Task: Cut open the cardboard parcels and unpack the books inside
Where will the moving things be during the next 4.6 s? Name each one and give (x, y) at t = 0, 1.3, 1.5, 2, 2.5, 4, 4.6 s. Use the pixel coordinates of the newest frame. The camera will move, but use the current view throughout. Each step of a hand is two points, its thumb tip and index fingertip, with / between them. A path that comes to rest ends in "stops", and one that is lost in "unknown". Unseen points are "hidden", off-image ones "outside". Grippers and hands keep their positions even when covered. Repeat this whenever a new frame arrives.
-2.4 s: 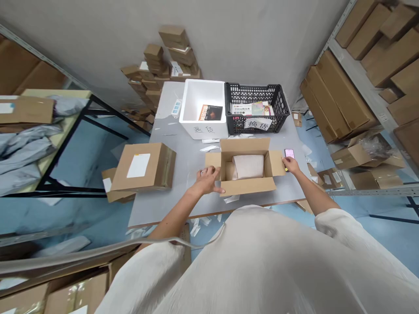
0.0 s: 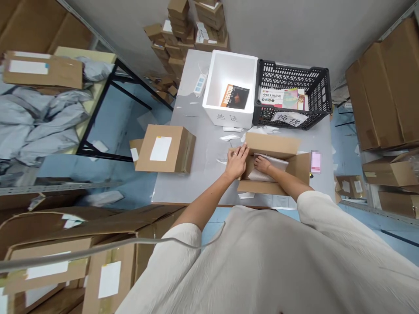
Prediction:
open cardboard box: (272, 166) (245, 163) (234, 160) (236, 160) (236, 167) stops
white foam wrapping sleeve: (268, 168) (255, 166) (253, 153) (300, 141) (303, 158) (287, 182) (287, 182)
small yellow book with green cover design: hidden hidden hidden (300, 123) (290, 156) hidden (280, 173)
left hand: (243, 162)/(249, 147) (225, 160)/(231, 142) (216, 158)/(219, 139) (216, 153)/(219, 144) (255, 166)/(262, 157) (207, 171)/(205, 157) (212, 166)/(207, 156)
right hand: (257, 168)/(255, 169) (265, 157)/(262, 156) (271, 143)/(267, 140) (313, 137)/(320, 147) (306, 158)/(306, 163) (267, 160)/(263, 152) (260, 168)/(264, 160)

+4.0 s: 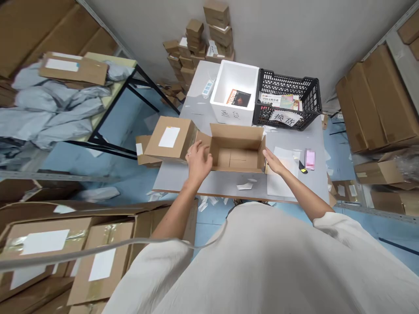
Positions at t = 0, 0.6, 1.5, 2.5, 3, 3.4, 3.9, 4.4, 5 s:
open cardboard box: (236, 151) (234, 153) (235, 126) stops
white foam wrapping sleeve: (283, 174) (283, 174) (283, 174) (283, 174) (284, 174) (282, 173) (282, 172) (286, 172) (290, 156)
left hand: (209, 156)/(209, 144) (213, 155)/(209, 147) (212, 132)/(212, 124) (235, 125)/(239, 126) (271, 169)/(274, 166) (272, 180)/(274, 172) (272, 186)/(273, 176) (280, 176)/(279, 167) (281, 154)/(281, 154)
right hand: (264, 148)/(260, 144) (258, 159)/(261, 153) (259, 137)/(262, 131) (274, 141)/(275, 142) (289, 172)/(287, 169) (284, 188)/(283, 173) (289, 184)/(283, 176) (290, 169)/(289, 161) (297, 154)/(302, 148)

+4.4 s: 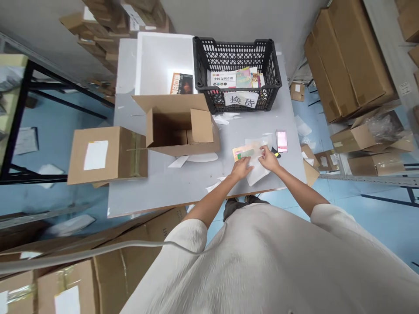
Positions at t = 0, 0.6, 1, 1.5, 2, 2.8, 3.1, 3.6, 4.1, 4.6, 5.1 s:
white foam wrapping sleeve: (257, 162) (255, 146) (240, 132) (181, 105) (178, 119) (171, 124) (168, 123) stops
small yellow book with green cover design: (245, 154) (255, 156) (249, 156) (249, 156) (249, 156) (249, 156) (249, 156) (249, 156) (248, 153) (248, 153) (245, 155)
left hand: (253, 167)/(251, 158) (245, 146)/(245, 145) (229, 134)/(228, 131) (165, 113)/(165, 105) (138, 127)/(140, 121) (163, 134)/(173, 127) (164, 134)/(174, 128) (207, 141)/(219, 136) (241, 164)/(247, 159) (244, 175)/(248, 167) (241, 172)/(244, 165)
right hand: (261, 159)/(259, 149) (262, 142)/(268, 133) (241, 132)/(239, 132) (164, 116)/(181, 107) (168, 116)/(180, 111) (180, 134)/(179, 132) (181, 128)/(181, 128) (224, 127)/(222, 125) (257, 157)/(253, 155) (257, 167)/(254, 156) (253, 163)/(251, 157)

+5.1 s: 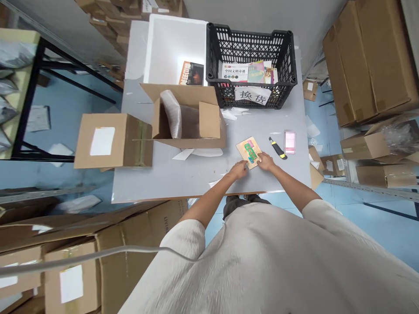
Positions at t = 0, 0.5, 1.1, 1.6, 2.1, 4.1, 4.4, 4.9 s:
small yellow book with green cover design: (249, 153) (249, 155) (249, 154) (249, 148) (252, 142) (248, 152) (247, 153) (248, 147)
left hand: (245, 171)/(248, 163) (245, 167)/(245, 160) (240, 162)/(242, 157) (238, 156)/(240, 152) (237, 152)/(242, 148) (239, 149)/(240, 145) (237, 152)/(240, 144) (246, 153)/(244, 146)
right hand: (258, 162)/(256, 156) (256, 163)/(256, 158) (257, 162)/(257, 157) (256, 156)/(257, 154) (261, 152)/(262, 149) (255, 156)/(256, 156) (252, 158)/(256, 159) (251, 154)/(255, 154)

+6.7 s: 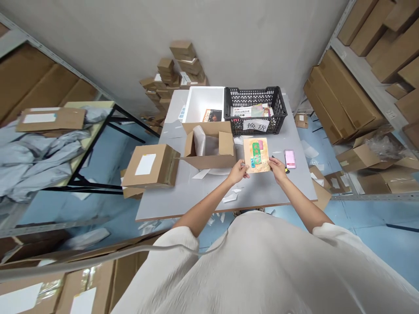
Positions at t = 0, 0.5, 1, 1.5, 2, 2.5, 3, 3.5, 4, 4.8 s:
small yellow book with green cover design: (256, 155) (253, 137) (245, 119) (244, 118) (240, 114) stops
left hand: (252, 165)/(246, 165) (246, 150)/(243, 147) (232, 129)/(234, 126) (227, 131)/(229, 129) (227, 134)/(230, 131) (206, 141)/(209, 138) (175, 163)/(174, 155) (186, 168)/(184, 159) (193, 164)/(193, 157) (197, 168)/(196, 158)
right hand: (266, 160)/(267, 159) (261, 150)/(261, 147) (247, 127)/(250, 126) (246, 119)/(250, 118) (242, 131)/(244, 129) (239, 146)/(238, 143) (239, 160)/(237, 152) (235, 159)/(237, 152) (230, 160)/(236, 151) (233, 164)/(240, 157)

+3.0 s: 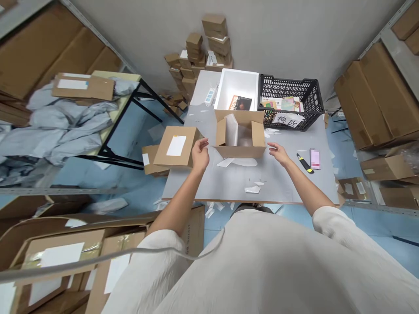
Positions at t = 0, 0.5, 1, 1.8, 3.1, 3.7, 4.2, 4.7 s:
open cardboard box: (240, 134) (240, 134) (240, 136) (246, 139) (361, 159) (354, 186) stops
white foam wrapping sleeve: (232, 130) (232, 130) (232, 130) (239, 135) (360, 152) hidden hidden hidden
left hand: (209, 148)/(208, 140) (216, 154)/(214, 145) (222, 151)/(222, 144) (227, 156)/(226, 145) (325, 162)/(330, 147) (338, 163)/(343, 151) (323, 155)/(326, 146) (303, 154)/(305, 147)
right hand: (269, 153)/(266, 145) (266, 152)/(266, 145) (260, 152)/(265, 144) (266, 157)/(271, 150) (372, 192)/(374, 188) unknown

